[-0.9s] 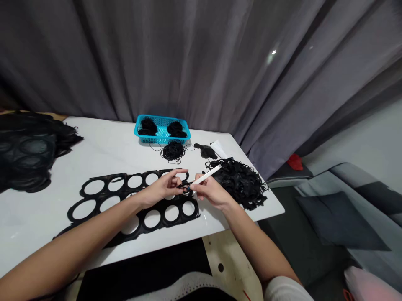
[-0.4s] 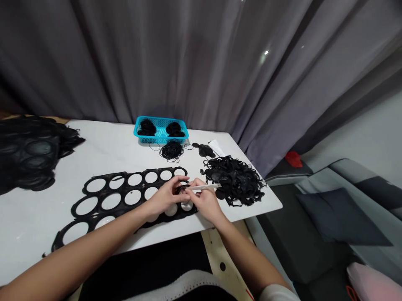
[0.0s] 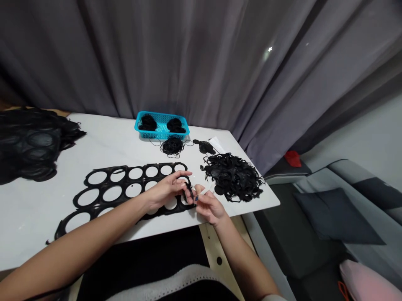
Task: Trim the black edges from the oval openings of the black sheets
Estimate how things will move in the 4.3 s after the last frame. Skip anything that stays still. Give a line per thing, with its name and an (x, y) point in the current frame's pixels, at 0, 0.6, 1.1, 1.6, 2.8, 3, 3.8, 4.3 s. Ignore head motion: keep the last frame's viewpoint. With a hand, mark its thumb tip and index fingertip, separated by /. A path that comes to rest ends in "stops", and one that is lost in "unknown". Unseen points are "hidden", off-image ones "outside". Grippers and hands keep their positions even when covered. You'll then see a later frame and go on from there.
white tweezers: (205, 191) (204, 199) (204, 200) (212, 174) (182, 218) (199, 175) (168, 210) (169, 208)
bunch of thin black rings: (192, 193) (195, 193) (194, 193) (205, 175) (170, 204) (190, 174) (151, 212) (158, 196)
left hand: (190, 184)/(193, 175) (179, 223)/(185, 209) (179, 222)/(186, 209) (179, 223)/(185, 210) (164, 234)/(171, 216) (164, 236)/(171, 217) (145, 241)/(152, 222) (145, 240)/(152, 223)
right hand: (201, 195)/(203, 196) (189, 205)/(192, 208) (189, 204)/(193, 208) (210, 176)/(208, 181) (175, 209)/(173, 212) (194, 173)/(192, 178) (154, 218)/(159, 221) (166, 199)/(161, 200)

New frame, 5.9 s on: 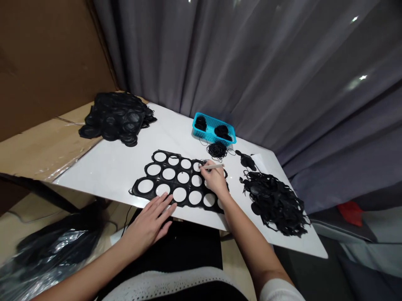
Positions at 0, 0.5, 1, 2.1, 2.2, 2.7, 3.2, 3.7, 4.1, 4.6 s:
white tweezers: (212, 166) (180, 191) (176, 192) (158, 198) (156, 209) (200, 154) (225, 152) (241, 152) (240, 151) (235, 180)
bunch of thin black rings: (200, 167) (164, 192) (166, 183) (143, 190) (142, 191) (173, 163) (207, 155) (220, 152) (223, 151) (218, 139)
left hand: (168, 219)/(177, 205) (156, 217)/(164, 202) (156, 215)/(164, 203) (139, 215)/(147, 199) (138, 214)/(147, 200) (145, 191)/(150, 179) (205, 164)/(207, 147) (212, 150)/(215, 140) (221, 156)/(221, 145) (224, 139)/(219, 139)
right hand: (202, 166)/(204, 171) (165, 197)/(169, 201) (173, 184)/(172, 188) (145, 200)/(150, 203) (145, 201)/(147, 203) (181, 160)/(191, 162) (208, 158)/(214, 161) (227, 154)/(229, 159) (230, 151)/(231, 157) (221, 166)/(220, 162)

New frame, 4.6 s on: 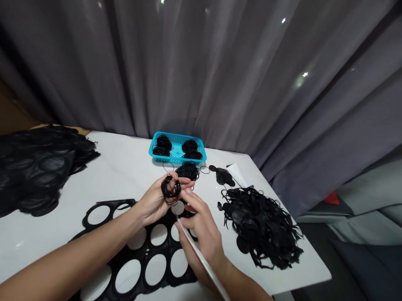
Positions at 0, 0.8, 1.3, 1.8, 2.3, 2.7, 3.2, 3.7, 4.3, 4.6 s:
white tweezers: (202, 258) (217, 234) (215, 229) (214, 228) (206, 220) (227, 221) (212, 204) (210, 203) (231, 182) (218, 214)
bunch of thin black rings: (170, 189) (163, 166) (166, 145) (177, 144) (164, 137) (166, 139) stops
left hand: (182, 181)/(178, 180) (158, 166)/(167, 169) (170, 145)/(168, 145) (181, 143)/(179, 143) (168, 137)/(167, 134) (168, 135)/(166, 132) (187, 234)/(193, 216) (186, 233)/(194, 216) (187, 232)/(192, 215) (188, 255)/(199, 235)
right hand: (182, 230)/(176, 231) (197, 214)/(196, 215) (196, 211)/(195, 211) (196, 211)/(195, 210) (195, 212)/(195, 207) (205, 199)/(206, 199) (198, 209)/(199, 211) (197, 208)/(197, 209) (224, 183)/(221, 184) (204, 222)/(202, 223)

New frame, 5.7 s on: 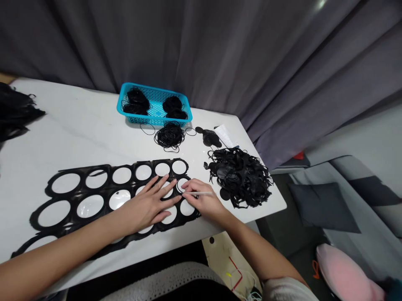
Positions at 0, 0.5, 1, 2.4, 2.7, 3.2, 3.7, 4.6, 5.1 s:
white tweezers: (198, 194) (219, 179) (206, 210) (202, 201) (196, 210) (188, 213) (205, 175) (184, 182) (183, 186)
small bunch of thin black rings: hidden (198, 176) (189, 211) (177, 210) (172, 223) (168, 223) (189, 181) (169, 191) (173, 183)
left hand: (170, 212)/(183, 197) (171, 227)/(184, 210) (171, 235)/(185, 220) (160, 256)/(166, 232) (154, 247)/(167, 231) (152, 245)/(167, 231) (147, 247)/(166, 233) (158, 226)/(165, 206) (158, 225)/(166, 206)
right hand: (183, 196)/(185, 201) (204, 178)/(202, 181) (190, 216)/(190, 219) (181, 209)/(185, 208) (176, 223)/(181, 218) (171, 229)/(177, 228) (193, 178)/(195, 184) (173, 189)/(180, 188) (165, 201)/(170, 199)

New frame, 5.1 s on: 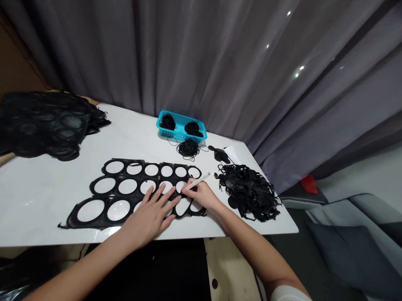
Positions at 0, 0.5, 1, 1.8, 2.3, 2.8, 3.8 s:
white tweezers: (198, 181) (197, 182) (201, 167) (195, 167) (190, 174) (204, 153) (181, 169)
small bunch of thin black rings: (190, 178) (193, 173) (196, 169) (181, 172) (180, 172) (189, 160) (167, 174)
left hand: (173, 214)/(181, 198) (174, 214)/(182, 198) (173, 215)/(181, 200) (178, 205)/(180, 188) (178, 205)/(180, 188) (172, 201)/(174, 182) (167, 198)/(167, 182)
right hand: (183, 191)/(186, 192) (183, 190)/(185, 192) (199, 170)/(197, 174) (181, 174)/(186, 175) (180, 178)/(182, 181) (192, 158)/(197, 161) (168, 176)/(172, 177)

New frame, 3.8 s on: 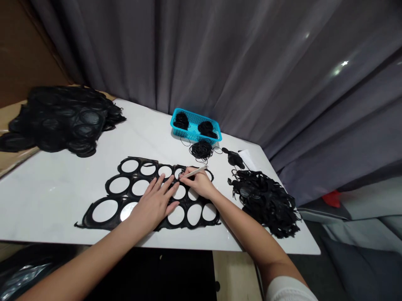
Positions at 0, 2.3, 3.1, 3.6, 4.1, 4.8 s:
white tweezers: (194, 172) hidden hidden (173, 170) (176, 169) (183, 149)
small bunch of thin black rings: (180, 176) hidden hidden hidden hidden (168, 154)

